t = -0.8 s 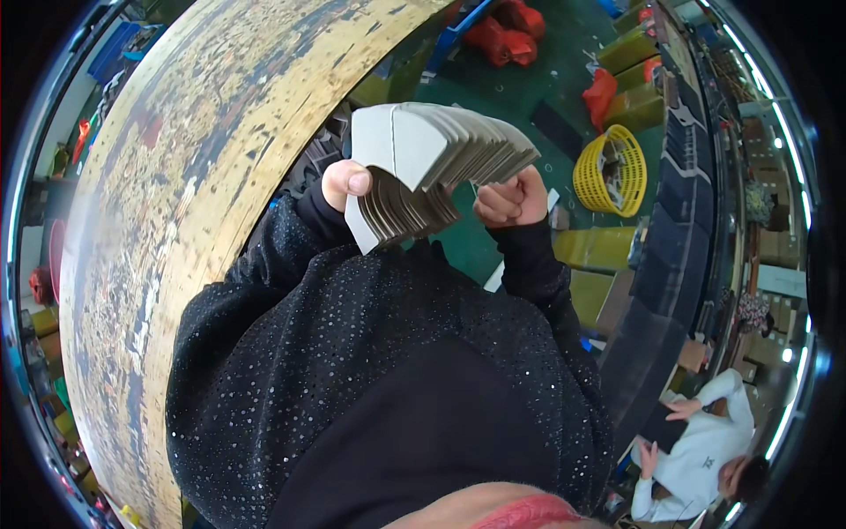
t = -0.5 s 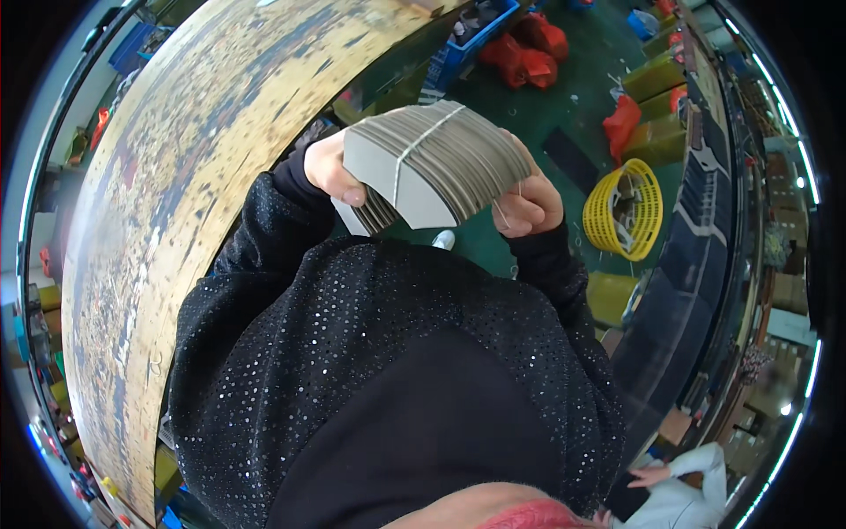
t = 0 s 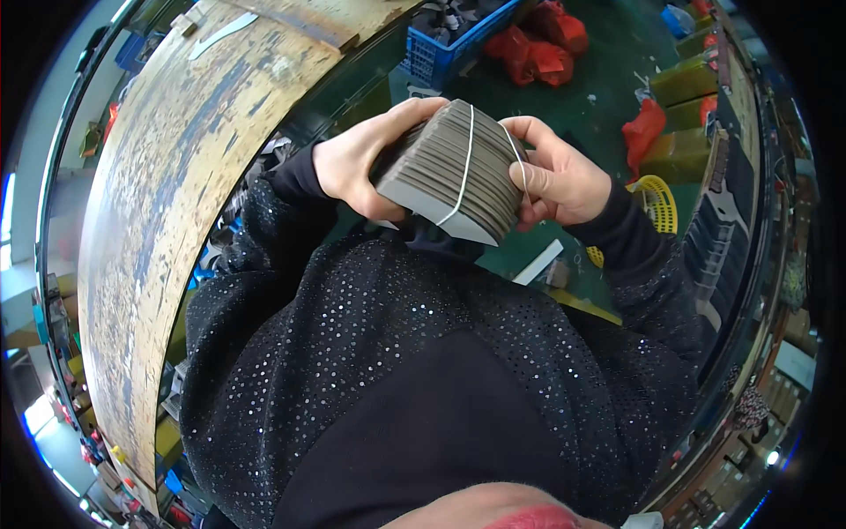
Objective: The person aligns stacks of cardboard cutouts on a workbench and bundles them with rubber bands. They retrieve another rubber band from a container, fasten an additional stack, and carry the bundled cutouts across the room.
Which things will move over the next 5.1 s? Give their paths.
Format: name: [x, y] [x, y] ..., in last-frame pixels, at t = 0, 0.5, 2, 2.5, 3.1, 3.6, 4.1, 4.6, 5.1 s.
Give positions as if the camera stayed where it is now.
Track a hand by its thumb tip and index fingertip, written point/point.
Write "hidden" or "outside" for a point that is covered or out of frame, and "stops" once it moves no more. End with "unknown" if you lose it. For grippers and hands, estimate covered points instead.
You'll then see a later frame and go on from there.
thick stack of cardboard cutouts with white band: [452, 169] outside outside outside outside outside [306, 11] [323, 6] [336, 18]
left hand: [402, 215]/[451, 106] [489, 47]/outside [477, 7]/outside outside outside [334, 5]/outside [278, 34]/[301, 6] [300, 22]/outside [310, 40]/[318, 20]
right hand: [511, 165]/[490, 140] [536, 0]/outside outside outside outside outside outside outside outside

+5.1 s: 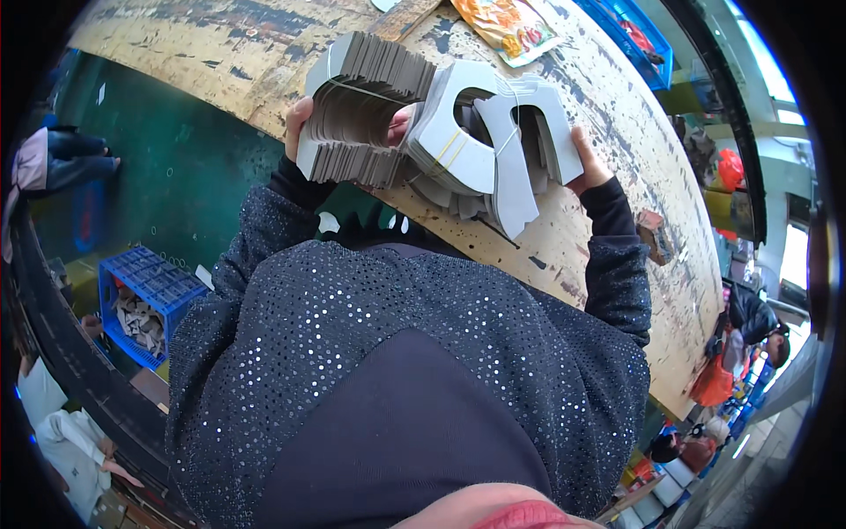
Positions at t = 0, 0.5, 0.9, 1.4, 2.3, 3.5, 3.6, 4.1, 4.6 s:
thick stack of cardboard cutouts with white band: [360, 112] [357, 115] [337, 125] [145, 184] [34, 177] hidden hidden hidden hidden
pile of banded gray U-shaped cardboard cutouts: [489, 145] [487, 146] [476, 140] [256, 100] [78, 105] hidden hidden hidden hidden
left hand: [300, 99]/[359, 92] [299, 100]/[372, 94] [274, 117]/[342, 95] [109, 215]/[126, 165] [23, 202]/[30, 173] unknown
right hand: [575, 126]/[542, 139] [530, 143]/[518, 131] [516, 155]/[495, 144] [329, 100]/[323, 94] [89, 98]/[94, 96] unknown

